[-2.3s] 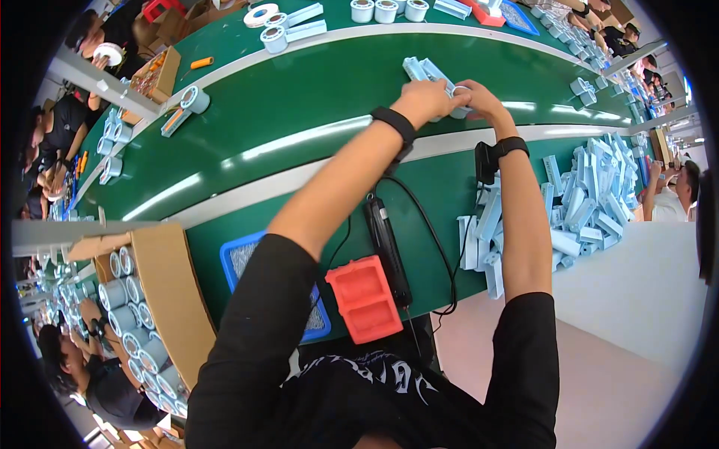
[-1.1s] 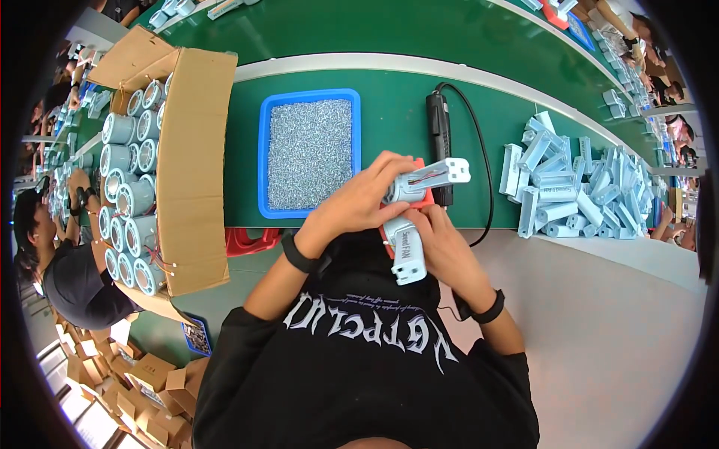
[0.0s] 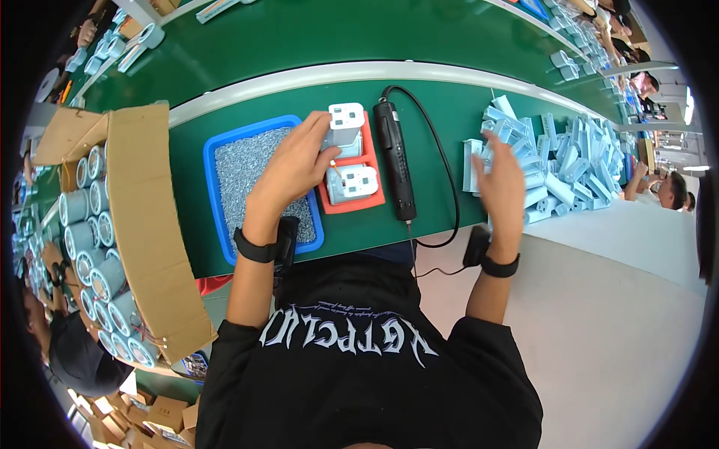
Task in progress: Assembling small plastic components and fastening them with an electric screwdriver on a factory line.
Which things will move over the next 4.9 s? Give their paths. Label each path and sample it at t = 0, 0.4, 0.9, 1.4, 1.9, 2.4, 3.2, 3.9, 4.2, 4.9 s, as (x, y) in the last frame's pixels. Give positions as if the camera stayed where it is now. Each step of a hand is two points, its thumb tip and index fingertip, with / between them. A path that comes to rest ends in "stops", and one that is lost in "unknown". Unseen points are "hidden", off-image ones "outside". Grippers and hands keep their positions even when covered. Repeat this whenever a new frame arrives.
light blue handheld fan body: (352, 183) (352, 183) (365, 193) (362, 185) (362, 185) (372, 186) (378, 192) (370, 188) stops
black electric screwdriver: (394, 159) (394, 159) (394, 159) (394, 159) (404, 150) (650, 243) (578, 191) (501, 220) (448, 219) (474, 209)
light blue plastic handle cover: (508, 129) (507, 125) (440, 126) (464, 129) (455, 133) stops
left hand: (336, 150)/(333, 120) (317, 161)/(311, 127) (361, 208)/(367, 171) (302, 208)/(303, 187) (290, 195)/(292, 191) (342, 192)/(342, 184) (358, 197)/(362, 190) (313, 202)/(312, 191) (301, 210)/(302, 204) (297, 190)/(297, 185)
right hand: (465, 161)/(480, 136) (508, 142)/(530, 134) (458, 128)/(468, 107) (462, 152)/(474, 138) (407, 169)/(417, 139) unknown

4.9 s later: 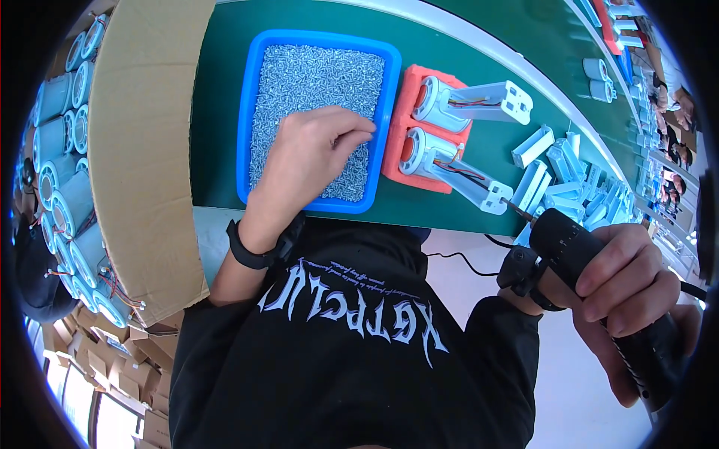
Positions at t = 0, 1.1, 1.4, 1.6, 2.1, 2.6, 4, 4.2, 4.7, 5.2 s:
black electric screwdriver: (607, 301) (635, 309) (636, 306) (632, 308) (594, 318) (596, 306) (617, 299) (602, 312) (585, 318) (603, 298)
left hand: (365, 135)/(367, 129) (432, 176)/(443, 174) (436, 180)/(448, 177) (426, 177)/(441, 170) (355, 153)/(354, 148) (408, 151)/(416, 140) (426, 173)/(433, 164) (356, 159)/(362, 145) (377, 141)/(384, 135) (420, 159)/(430, 152)
right hand: (608, 413)/(666, 357) (651, 373)/(680, 340) unknown

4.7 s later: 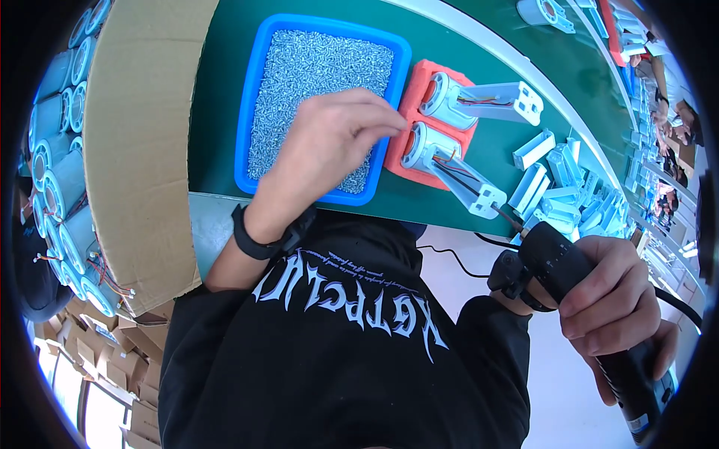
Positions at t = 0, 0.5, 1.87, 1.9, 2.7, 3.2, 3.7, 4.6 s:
light blue handheld fan body: (476, 101) (476, 101) (489, 121) (489, 121) (476, 120) (476, 120) (476, 120) (488, 121)
light blue handheld fan body: (452, 168) (466, 176) (455, 169) stops
black electric screwdriver: (590, 314) (605, 296) (655, 258) (656, 258) (640, 251) (640, 251) (644, 241) (658, 254)
left hand: (384, 132)/(391, 127) (426, 153)/(437, 147) (469, 113)/(487, 111) (469, 113)/(486, 111) (360, 144)/(362, 131) (364, 128)/(360, 128) (446, 111)/(445, 103) (459, 106)/(473, 100)
right hand: (596, 407)/(646, 374) (626, 370)/(668, 337) unknown

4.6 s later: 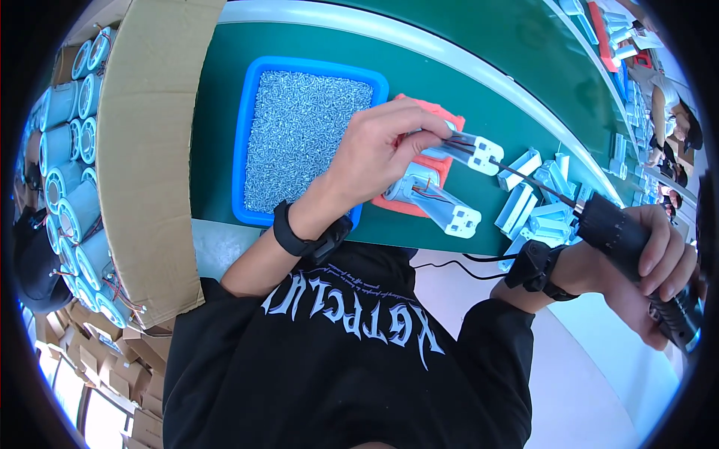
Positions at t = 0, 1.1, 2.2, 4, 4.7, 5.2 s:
light blue handheld fan body: (461, 147) (450, 141) (450, 141) (467, 166) (469, 173) (463, 151)
black electric screwdriver: (640, 265) (612, 255) (609, 254) (607, 301) (610, 296) (678, 251)
left hand: (429, 136)/(442, 130) (347, 133)/(341, 128) (409, 117)/(410, 110) (437, 168)/(455, 141) (437, 173)/(456, 149) (428, 153)/(438, 131)
right hand: (660, 356)/(679, 300) (616, 384)/(684, 299) (612, 384)/(692, 296) (604, 409)/(664, 348) (604, 416)/(659, 347) unknown

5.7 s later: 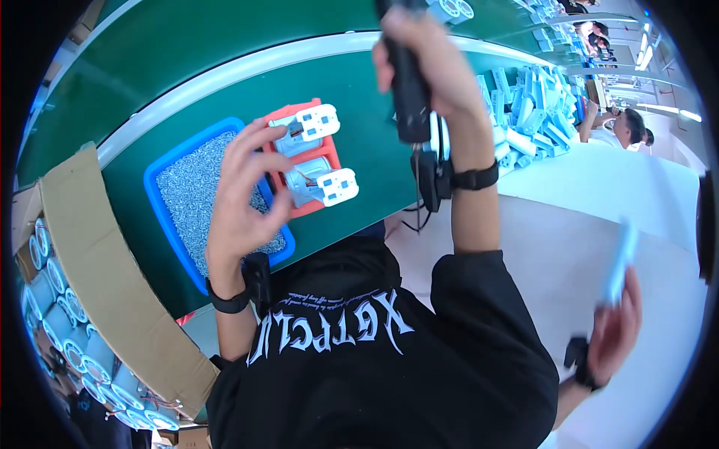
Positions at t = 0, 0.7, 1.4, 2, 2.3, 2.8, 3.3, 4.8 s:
light blue handheld fan body: (303, 129) (202, 104) outside hidden hidden hidden hidden hidden
light blue handheld fan body: (319, 184) (187, 151) outside outside outside hidden hidden hidden
black electric screwdriver: (407, 70) (327, 153) (324, 166) (330, 145) (327, 151) stops
light blue handheld fan body: hidden outside outside outside outside outside (297, 229) (276, 151)
light blue handheld fan body: hidden outside outside outside outside outside outside (294, 209)
left hand: (280, 188)/(269, 164) (238, 156)/(212, 122) outside outside (381, 12)/outside (292, 49)/outside (289, 225)/(275, 177) (271, 162)/(263, 133)
right hand: (389, 23)/(398, 32) (310, 161)/(319, 133) (317, 177)/(319, 145) (324, 154)/(332, 116) (456, 421)/outside outside (332, 2)/outside (296, 223)/(295, 176)

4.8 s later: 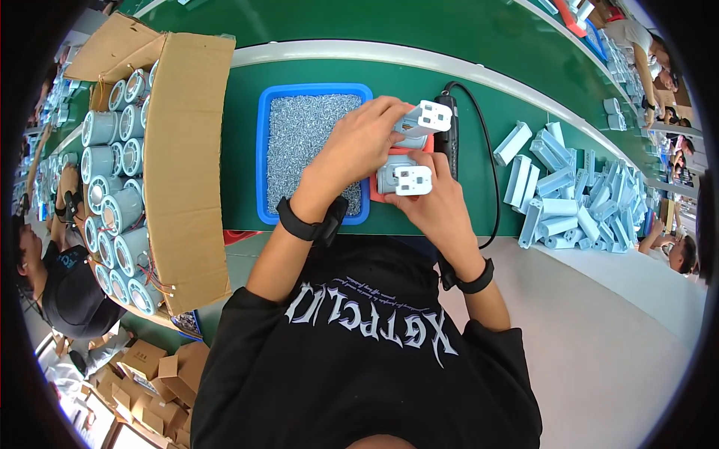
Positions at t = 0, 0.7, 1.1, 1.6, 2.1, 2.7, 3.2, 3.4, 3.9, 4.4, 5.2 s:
black electric screwdriver: (447, 140) (447, 140) (447, 148) (653, 269) (635, 277) (617, 243) (615, 231) (619, 223) (614, 217) (611, 214) (524, 211)
light blue handheld fan body: (404, 178) (409, 177) (409, 177) (409, 177) (409, 177) (409, 177) (424, 177) stops
left hand: (399, 134)/(404, 109) (401, 141)/(401, 110) (344, 190)/(345, 178) (350, 181)/(345, 178) (340, 170)/(345, 166) (349, 168)/(355, 160) (401, 183)/(406, 174) (405, 182)/(409, 174) (407, 181)/(411, 173) (407, 184)/(411, 179) (344, 193)/(347, 186)
right hand: (393, 196)/(412, 157) (522, 149)/(528, 133) (440, 158)/(460, 132) (675, 312)/(691, 272) unknown

